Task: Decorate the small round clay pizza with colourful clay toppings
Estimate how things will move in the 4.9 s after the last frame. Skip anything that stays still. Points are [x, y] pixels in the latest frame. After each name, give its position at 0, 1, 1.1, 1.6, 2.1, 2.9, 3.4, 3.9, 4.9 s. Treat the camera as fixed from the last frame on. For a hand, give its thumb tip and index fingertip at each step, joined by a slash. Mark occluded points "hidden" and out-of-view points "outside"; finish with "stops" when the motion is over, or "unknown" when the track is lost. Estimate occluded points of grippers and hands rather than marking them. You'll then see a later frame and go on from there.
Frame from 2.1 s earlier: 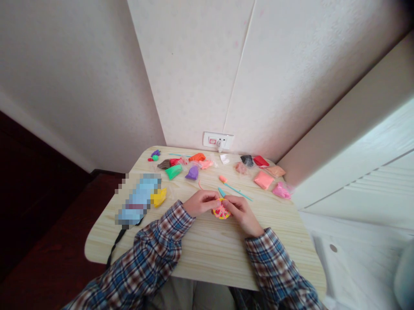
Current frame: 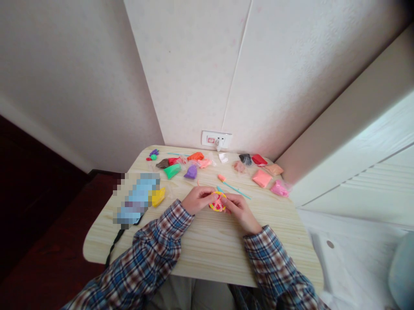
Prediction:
small round clay pizza: [218, 202] [218, 206] [218, 205] [222, 197] [221, 195] [221, 194] [221, 196] [220, 194] [218, 204]
right hand: [220, 197]/[219, 210] [218, 201]/[221, 212] [218, 203]/[220, 215] [224, 197]/[223, 208] [225, 197]/[225, 209] [225, 197]/[224, 210] [226, 196]/[229, 210] [227, 195]/[231, 211] [223, 199]/[226, 212]

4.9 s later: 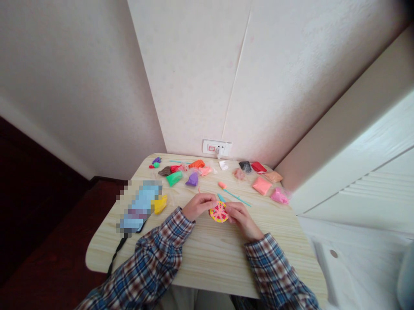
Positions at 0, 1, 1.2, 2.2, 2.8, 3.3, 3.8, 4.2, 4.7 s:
small round clay pizza: [219, 212] [220, 218] [220, 217] [218, 207] [220, 206] [219, 204] [219, 207] [219, 205] [218, 203]
left hand: [222, 203]/[213, 211] [223, 208]/[212, 213] [223, 208]/[212, 212] [222, 201]/[217, 207] [224, 207]/[223, 209] [223, 205]/[221, 207] [223, 205]/[220, 208] [224, 206]/[222, 207] [222, 201]/[217, 205]

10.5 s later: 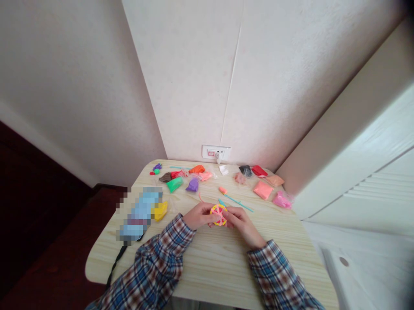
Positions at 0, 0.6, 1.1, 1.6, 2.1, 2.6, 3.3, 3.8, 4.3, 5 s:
left hand: [224, 218]/[222, 221] [225, 216]/[222, 222] [225, 216]/[221, 222] [222, 212]/[219, 217] [224, 210]/[217, 216] [225, 211]/[216, 218] [222, 207]/[216, 213] [224, 208]/[221, 213] [223, 206]/[218, 212] [224, 214]/[223, 217]

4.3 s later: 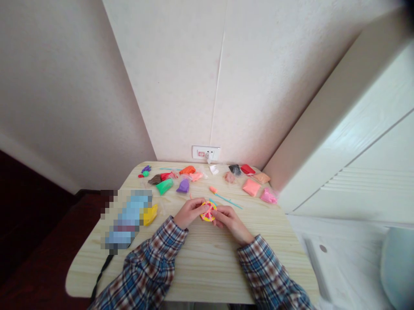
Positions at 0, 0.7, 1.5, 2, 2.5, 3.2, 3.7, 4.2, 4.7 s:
left hand: [212, 207]/[209, 213] [214, 214]/[213, 217] [213, 214]/[213, 217] [212, 214]/[212, 217] [215, 216]/[211, 220] [213, 212]/[207, 218] [215, 216]/[211, 221] [212, 209]/[209, 216] [214, 212]/[210, 218]

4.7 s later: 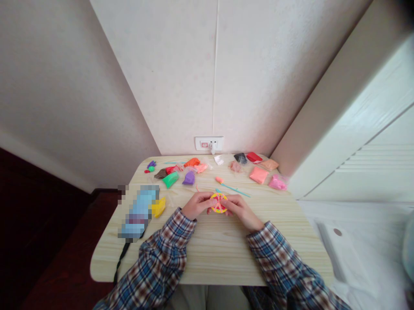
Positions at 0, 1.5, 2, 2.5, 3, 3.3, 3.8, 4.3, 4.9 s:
left hand: [220, 201]/[217, 207] [221, 200]/[215, 206] [222, 203]/[218, 207] [216, 198]/[218, 201] [216, 198]/[218, 201] [220, 202]/[219, 204] [215, 196]/[215, 200] [214, 194]/[210, 202] [219, 200]/[217, 203]

